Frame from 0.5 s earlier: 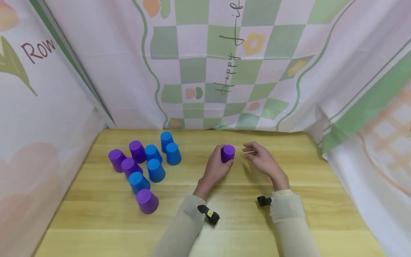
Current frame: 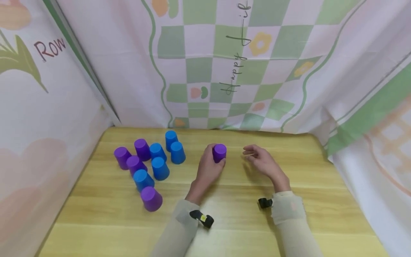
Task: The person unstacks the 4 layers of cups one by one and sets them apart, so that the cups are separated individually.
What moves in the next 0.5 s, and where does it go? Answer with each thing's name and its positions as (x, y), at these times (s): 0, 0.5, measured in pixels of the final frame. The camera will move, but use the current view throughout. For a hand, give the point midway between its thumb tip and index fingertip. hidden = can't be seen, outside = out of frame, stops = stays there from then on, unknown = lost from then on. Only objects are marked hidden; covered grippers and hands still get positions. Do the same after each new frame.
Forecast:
purple plastic cup: (219, 153) (197, 158)
left hand: (230, 152) (209, 155)

